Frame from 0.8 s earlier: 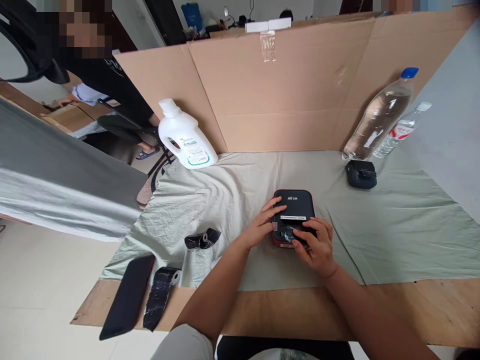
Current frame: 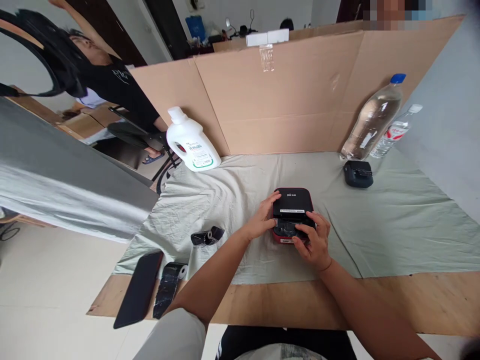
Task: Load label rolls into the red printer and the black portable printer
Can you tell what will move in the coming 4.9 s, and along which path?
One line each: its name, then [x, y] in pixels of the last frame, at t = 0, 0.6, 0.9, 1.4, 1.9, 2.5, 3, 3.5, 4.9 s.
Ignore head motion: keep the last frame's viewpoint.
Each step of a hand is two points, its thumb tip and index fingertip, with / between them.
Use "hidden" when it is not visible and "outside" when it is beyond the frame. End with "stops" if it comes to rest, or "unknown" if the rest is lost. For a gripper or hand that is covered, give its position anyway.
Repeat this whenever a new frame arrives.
black label roll: [207, 236] [207, 236] [207, 236] [207, 236] [207, 236] [208, 239] [246, 233] [299, 212] [292, 215]
black label roll: hidden [293, 213] [295, 211] [286, 208] [168, 252] hidden hidden [175, 247] [175, 247]
left hand: [279, 220]/[282, 196] [281, 200]/[284, 198] [294, 215]/[295, 210] [288, 213]/[292, 200] [177, 237]/[179, 231] [201, 242]/[213, 234] [247, 232]/[257, 221] [299, 217]/[307, 208] [279, 196]/[290, 195]
right hand: [295, 235]/[296, 227] [309, 232]/[307, 217] [311, 231]/[307, 218] [309, 231]/[305, 218] [309, 230]/[303, 218] [308, 230]/[303, 219] [301, 231]/[302, 219] [299, 234]/[309, 219] [294, 235]/[293, 229]

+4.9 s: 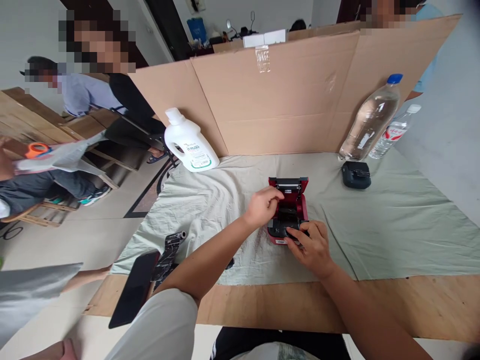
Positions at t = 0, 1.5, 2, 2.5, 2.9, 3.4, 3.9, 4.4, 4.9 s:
red printer with black lid: [287, 215] [289, 216] [230, 179] [217, 179] stops
black portable printer: [355, 175] [355, 175] [355, 175] [355, 175] [348, 172] [327, 191] [282, 230] stops
left hand: [275, 196]/[286, 195] [269, 221]/[266, 206] [215, 178]/[219, 171] [200, 180]/[199, 178] [282, 221]/[282, 207] [288, 254]/[285, 231] [266, 240]/[272, 224] [271, 226]/[272, 210] [269, 230]/[278, 211]
right hand: [288, 236]/[288, 230] [288, 247]/[311, 212] [224, 199]/[234, 170] [227, 201]/[232, 178] [338, 170]/[351, 160] [320, 201]/[332, 182] [272, 246]/[280, 223] [281, 254]/[280, 235] [279, 252]/[279, 236]

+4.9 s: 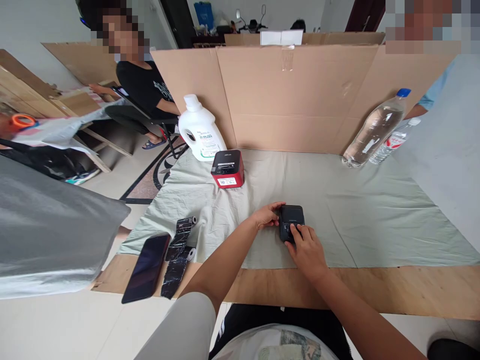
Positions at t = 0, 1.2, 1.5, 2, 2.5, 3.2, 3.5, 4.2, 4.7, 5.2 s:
black portable printer: [292, 222] [290, 220] [291, 220] [295, 220] [293, 221] [293, 222] [293, 222] [297, 220] [301, 217] [300, 217]
black label roll: [177, 269] [177, 269] [177, 269] [177, 269] [177, 269] [179, 266] [180, 265] [246, 245] [293, 221] [294, 220]
black label roll: hidden hidden [291, 214] [293, 213] [295, 212] [210, 255] stops
left hand: [279, 220]/[287, 203] [278, 222]/[286, 204] [280, 221]/[285, 204] [299, 215]/[300, 217] [295, 217]/[297, 206] [209, 250]/[215, 241] [176, 256]/[193, 249] [246, 239]/[252, 233] [295, 216]/[296, 209] [295, 216]/[296, 209]
right hand: [289, 239]/[289, 225] [283, 233]/[292, 205] [294, 217]/[296, 200] [309, 215]/[306, 211] [307, 216]/[305, 211] [306, 217]/[304, 213] [307, 217]/[305, 213] [303, 221]/[306, 212] [305, 227]/[298, 220] [305, 231]/[297, 224]

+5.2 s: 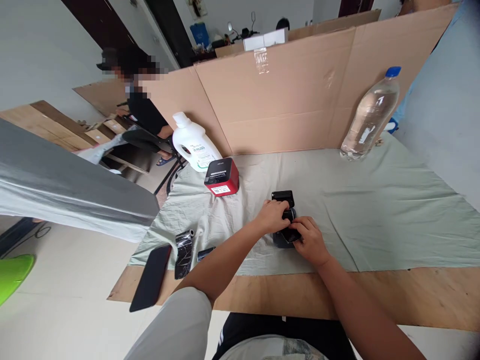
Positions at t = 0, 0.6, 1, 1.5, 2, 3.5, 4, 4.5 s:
red printer with black lid: [222, 177] [222, 177] [222, 177] [222, 177] [222, 177] [222, 177] [230, 176] [289, 202]
black portable printer: [284, 222] [285, 221] [285, 222] [286, 225] [287, 224] [360, 172] stops
left hand: [287, 220]/[288, 212] [287, 219]/[290, 221] [270, 197]/[274, 187] [278, 234]/[281, 218] [277, 233]/[278, 218] [224, 194]/[229, 192] [218, 174]/[217, 168] unknown
right hand: [297, 235]/[288, 228] [295, 234]/[287, 228] [301, 230]/[288, 230] [292, 231]/[291, 218] [285, 230]/[288, 221] [270, 174]/[276, 163] unknown

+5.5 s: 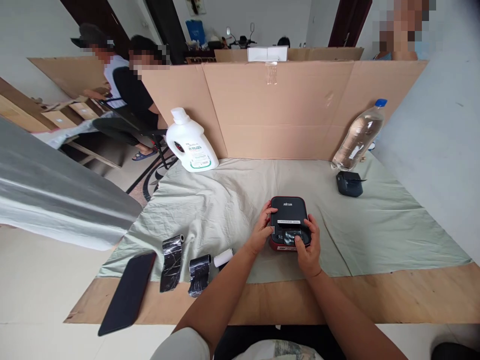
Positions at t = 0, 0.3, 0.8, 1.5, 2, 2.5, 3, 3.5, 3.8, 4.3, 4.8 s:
black label roll: hidden hidden [289, 223] [291, 223] [290, 225] [196, 251] [197, 243] stops
black label roll: [172, 261] [172, 261] [172, 261] [172, 261] [172, 261] [172, 261] [229, 247] [286, 232] [285, 227] [286, 227] [289, 236]
left hand: [274, 231]/[278, 212] [273, 229]/[277, 206] [280, 210]/[277, 195] [291, 222]/[291, 220] [287, 225]/[288, 216] [197, 240]/[197, 233] unknown
right hand: [299, 237]/[305, 220] [299, 236]/[313, 218] [302, 241]/[306, 220] [307, 240]/[304, 223] [305, 242]/[303, 224] [305, 241]/[302, 224] [300, 239]/[307, 222] [292, 248]/[290, 238] [295, 244]/[291, 237] [293, 244]/[291, 237] [292, 245]/[294, 242]

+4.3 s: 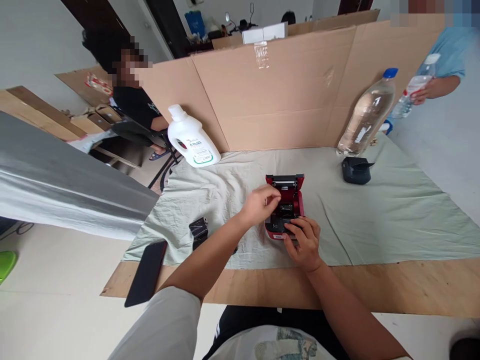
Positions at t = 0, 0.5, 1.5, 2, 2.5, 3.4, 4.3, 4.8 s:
red printer with black lid: [285, 210] [287, 211] [286, 212] [228, 176] [214, 179] stops
black portable printer: [356, 170] [356, 170] [356, 170] [356, 170] [356, 170] [333, 180] [283, 216] [285, 216]
left hand: [280, 196]/[282, 195] [272, 224]/[277, 206] [273, 225]/[265, 207] [218, 179]/[220, 173] unknown
right hand: [287, 233]/[286, 226] [286, 235]/[288, 232] [282, 234]/[304, 212] [229, 196]/[240, 172] [251, 194]/[255, 180] [328, 188]/[344, 178] [278, 232]/[283, 214] [278, 232]/[284, 216]

